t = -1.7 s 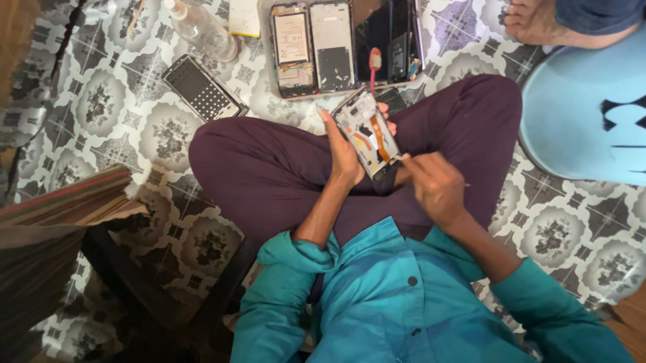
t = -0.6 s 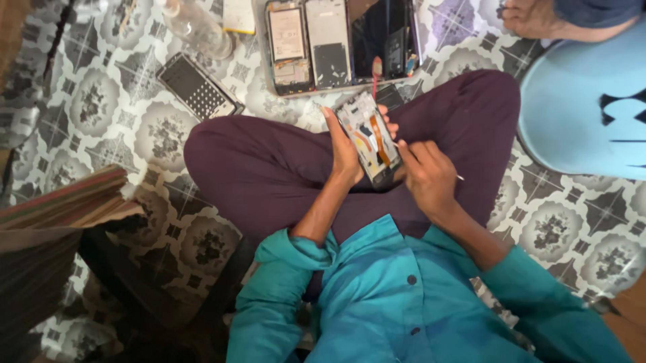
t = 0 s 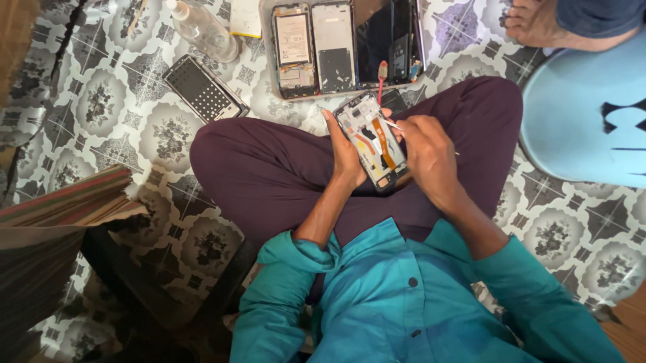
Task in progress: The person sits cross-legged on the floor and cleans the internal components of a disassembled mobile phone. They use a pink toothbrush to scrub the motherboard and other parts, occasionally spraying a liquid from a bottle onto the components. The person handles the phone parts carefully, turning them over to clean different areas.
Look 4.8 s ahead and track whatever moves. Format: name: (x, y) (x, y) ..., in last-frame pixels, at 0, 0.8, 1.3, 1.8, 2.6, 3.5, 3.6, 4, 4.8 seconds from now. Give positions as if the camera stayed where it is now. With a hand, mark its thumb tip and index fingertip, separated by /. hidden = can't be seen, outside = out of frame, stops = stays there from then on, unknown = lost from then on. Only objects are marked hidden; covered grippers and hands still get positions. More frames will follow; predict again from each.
opened phone chassis with orange ribbon cable: (371, 141) (370, 142) (373, 140) (372, 141) (368, 134) (365, 135) (362, 131) (364, 133) (357, 133)
pink toothbrush: (381, 92) (383, 95) (385, 92) (380, 91) (374, 83) (370, 83) (363, 79) (367, 82) (359, 80)
thin white cotton swab: (421, 138) (408, 131) (415, 123) (419, 121) (425, 141) (418, 136) (421, 146) (423, 146) (426, 165)
left hand: (323, 112)/(385, 112) (330, 114)/(376, 111) (333, 115)/(375, 110) (330, 115)/(384, 115) (326, 111)/(382, 110) (323, 111)/(377, 109) (320, 116)/(372, 107) (321, 116)/(376, 110) (312, 117)/(369, 106)
right hand: (406, 133)/(400, 121) (385, 126)/(381, 112) (390, 116)/(385, 109) (397, 116)/(393, 107) (404, 138)/(400, 126) (394, 135)/(389, 123) (397, 151)/(390, 129) (399, 161)/(392, 130) (407, 171)/(399, 151)

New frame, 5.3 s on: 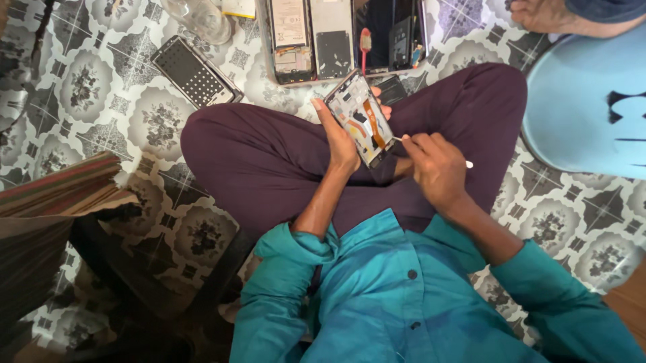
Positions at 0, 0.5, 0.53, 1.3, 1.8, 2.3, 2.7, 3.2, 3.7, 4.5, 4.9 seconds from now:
thin white cotton swab: (432, 151) (432, 153) (432, 154) (414, 172) (409, 172) (403, 159) (401, 162) (385, 143) (408, 128) (398, 129) (385, 124)
right hand: (413, 159)/(405, 136) (414, 158)/(405, 136) (411, 162)/(402, 140) (396, 181)/(384, 159) (391, 179)/(378, 158) (381, 166)/(369, 147) (377, 165)/(366, 146) (361, 142)/(352, 124) (385, 121)/(377, 106) (379, 128)/(369, 119) (359, 120)/(352, 108)

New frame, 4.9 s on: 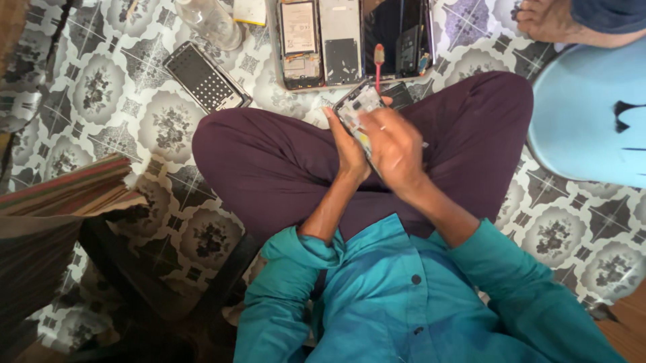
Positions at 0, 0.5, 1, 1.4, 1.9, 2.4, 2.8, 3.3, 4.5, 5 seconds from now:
opened phone chassis with orange ribbon cable: (367, 127) (369, 128) (370, 128) (372, 128) (372, 126) (365, 122) (366, 122) (363, 122) (345, 117) (311, 114)
pink toothbrush: (378, 78) (377, 78) (379, 76) (380, 76) (378, 71) (368, 68) (369, 68) (364, 68) (334, 66) (283, 60)
thin white cotton swab: (394, 131) (394, 132) (415, 109) (413, 117) (425, 122) (437, 153) (443, 158) (438, 157) (407, 100) hidden
left hand: (325, 110)/(380, 101) (327, 115)/(374, 106) (328, 113)/(363, 100) (330, 113)/(362, 100) (327, 107)/(380, 99) (318, 106)/(378, 94) (316, 108)/(376, 94) (315, 107)/(374, 94) (286, 112)/(348, 82) (243, 129)/(301, 81)
right hand: (368, 127)/(362, 115) (369, 132)/(363, 119) (390, 103)/(387, 93) (385, 115)/(384, 99) (400, 114)/(397, 107) (416, 151)/(412, 139) (424, 153)/(421, 143) (422, 155)/(414, 141) (409, 102)/(405, 90) (339, 106)/(343, 103)

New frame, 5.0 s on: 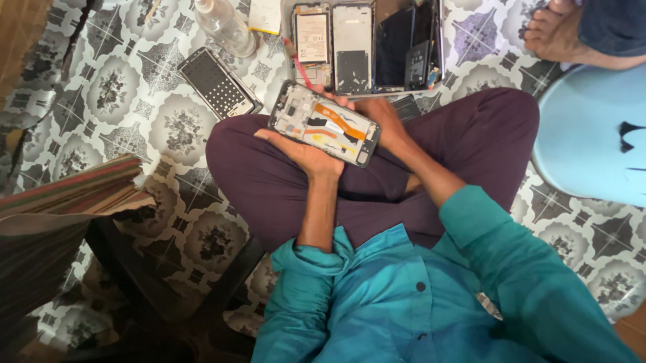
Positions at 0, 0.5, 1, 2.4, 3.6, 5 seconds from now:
opened phone chassis with orange ribbon cable: (325, 124) (311, 149) (349, 165) (346, 171) (365, 161) (367, 161)
pink toothbrush: (301, 71) (298, 83) (349, 94) (358, 117) (383, 106) (387, 106)
clear spray bottle: (226, 27) (226, 27) (275, 9) (406, 133) (441, 134) (448, 130)
left hand: (258, 136)/(317, 91) (236, 153)/(309, 115) (273, 163)/(352, 127) (295, 145)/(361, 140) (320, 125)/(388, 132) (326, 125)/(388, 134)
right hand: (350, 116)/(354, 113) (307, 61)/(302, 21) (275, 29)/outside (393, 135)/(389, 71) (408, 132)/(393, 79) (415, 129)/(398, 81)

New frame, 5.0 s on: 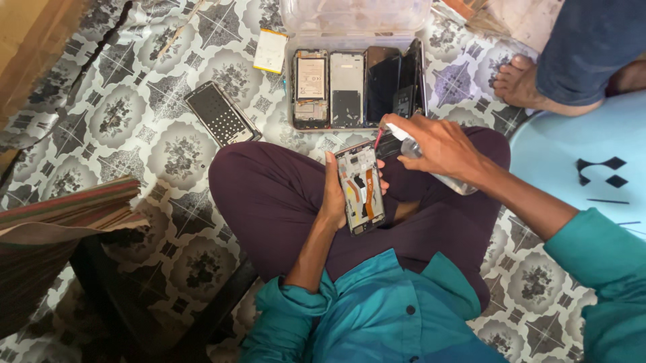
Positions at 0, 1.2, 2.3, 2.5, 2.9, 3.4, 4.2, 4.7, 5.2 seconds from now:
opened phone chassis with orange ribbon cable: (360, 188) (362, 188) (361, 188) (362, 188) (360, 188) (361, 188) (354, 185) (359, 183) (346, 184)
pink toothbrush: (378, 139) (380, 141) (378, 140) (380, 141) (378, 140) (379, 141) (352, 126) stops
clear spray bottle: (432, 160) (435, 160) (434, 157) (435, 158) (437, 160) (437, 160) (342, 67) (247, 63) (255, 71)
left hand: (324, 154)/(379, 163) (327, 154)/(381, 165) (323, 153)/(379, 164) (325, 153)/(380, 165) (325, 152)/(379, 164) (325, 153)/(377, 159) (311, 156)/(368, 158) (323, 153)/(375, 162) (305, 157)/(361, 157)
right hand: (403, 160)/(388, 118) (403, 155)/(386, 123) (399, 155)/(385, 125) (400, 154)/(385, 127) (399, 163)/(386, 120) (400, 160)/(388, 121) (315, 81)/(303, 8) (232, 79)/(211, 33) (298, 45)/(296, 14)

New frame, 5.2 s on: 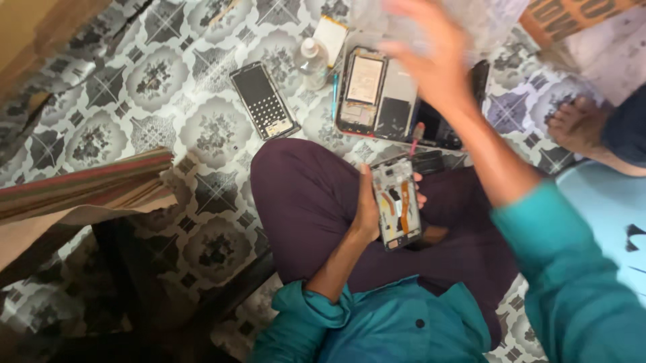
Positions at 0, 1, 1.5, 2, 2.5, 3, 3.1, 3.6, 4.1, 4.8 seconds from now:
opened phone chassis with orange ribbon cable: (396, 203) (413, 209) (423, 194) (425, 196) (421, 196) (423, 194) (424, 192) (425, 194) (420, 194) (417, 189)
pink toothbrush: (414, 146) (525, 155) (442, 203) (449, 198) (446, 196) (458, 194) (440, 205) (451, 197) (443, 196) (426, 229)
left hand: (358, 166)/(416, 178) (373, 165)/(436, 181) (383, 154)/(449, 164) (386, 155)/(450, 165) (381, 156)/(446, 166) (384, 157)/(445, 164) (381, 156)/(445, 162) (384, 156)/(448, 166) (379, 156)/(444, 166) (370, 155)/(436, 158)
right hand: (390, 50)/(399, 15) (522, 165)/(511, 156) (449, 222)/(452, 212) (451, 219)/(454, 219) (448, 215)/(452, 214) (459, 215)/(464, 210) (440, 221)/(447, 221) (454, 213)/(458, 216) (450, 214)/(455, 211) (430, 247)/(434, 240)

